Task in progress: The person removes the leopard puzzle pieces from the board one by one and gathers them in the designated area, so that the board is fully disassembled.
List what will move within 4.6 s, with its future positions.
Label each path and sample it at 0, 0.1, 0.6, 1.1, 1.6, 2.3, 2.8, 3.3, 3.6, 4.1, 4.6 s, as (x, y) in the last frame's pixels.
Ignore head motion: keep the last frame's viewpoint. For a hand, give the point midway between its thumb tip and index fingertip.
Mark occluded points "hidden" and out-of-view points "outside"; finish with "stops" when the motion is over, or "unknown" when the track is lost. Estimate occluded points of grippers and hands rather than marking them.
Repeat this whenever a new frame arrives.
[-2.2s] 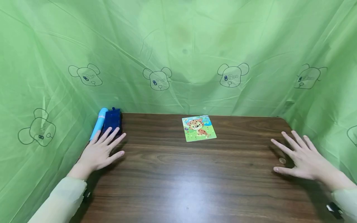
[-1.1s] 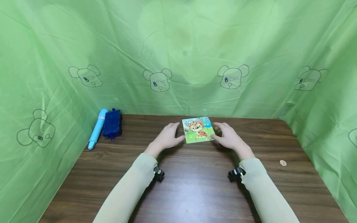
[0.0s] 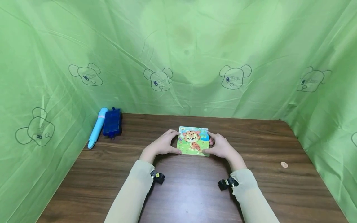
leopard puzzle board: (194, 141) (192, 142) (181, 145) (175, 145) (170, 147) (169, 148) stops
blue-green corner puzzle piece: (204, 133) (202, 134) (192, 136) (187, 136) (182, 138) stops
orange spotted edge puzzle piece: (194, 131) (192, 133) (182, 135) (176, 135) (172, 136) stops
blue and orange corner puzzle piece: (184, 131) (182, 131) (172, 135) (167, 135) (162, 136) (161, 137) hidden hidden hidden hidden hidden
left hand: (180, 143) (178, 144) (169, 144) (164, 143) (162, 145) (160, 146) (161, 147) (166, 148) stops
right hand: (205, 142) (203, 143) (192, 146) (187, 146) (182, 147) (180, 142) stops

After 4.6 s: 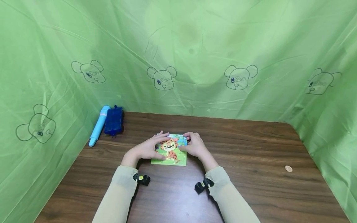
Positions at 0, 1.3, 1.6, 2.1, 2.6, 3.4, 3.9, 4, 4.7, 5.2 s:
blue-green corner puzzle piece: (182, 139) (182, 138) (184, 138) (190, 138) (208, 135) (249, 133) (254, 138) stops
right hand: (180, 144) (183, 139) (185, 139) (191, 138) (210, 136) (252, 132) (257, 137) stops

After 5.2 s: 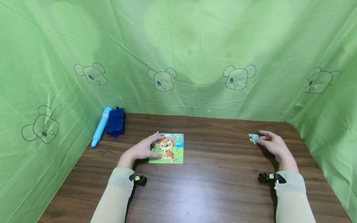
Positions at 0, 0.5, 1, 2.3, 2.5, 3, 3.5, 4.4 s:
right hand: (259, 135) (250, 129) (210, 136) (168, 141) (168, 142) stops

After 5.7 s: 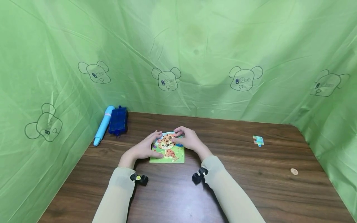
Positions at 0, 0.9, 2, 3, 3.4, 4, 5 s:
orange spotted edge puzzle piece: (170, 136) (198, 132) (241, 135) (241, 137) stops
right hand: (172, 136) (200, 133) (244, 136) (244, 139) (244, 139) (243, 134) (181, 137)

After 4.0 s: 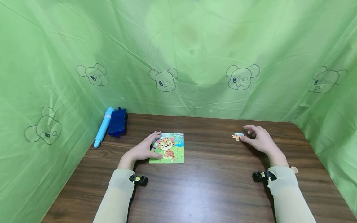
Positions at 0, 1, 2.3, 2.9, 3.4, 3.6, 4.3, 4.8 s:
right hand: (242, 133) (180, 137) (162, 140) (161, 140) (160, 139) (160, 138) (161, 140) (164, 138)

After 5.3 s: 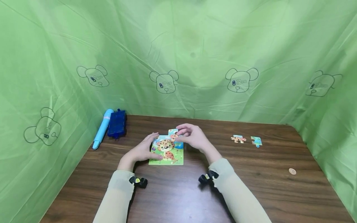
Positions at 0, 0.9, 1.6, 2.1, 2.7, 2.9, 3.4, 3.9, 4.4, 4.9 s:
blue and orange corner puzzle piece: (173, 134) (215, 131) (222, 134) stops
right hand: (175, 134) (219, 132) (225, 134) (224, 136) (223, 137) (224, 137) (223, 136) (214, 132) (200, 140) (188, 149)

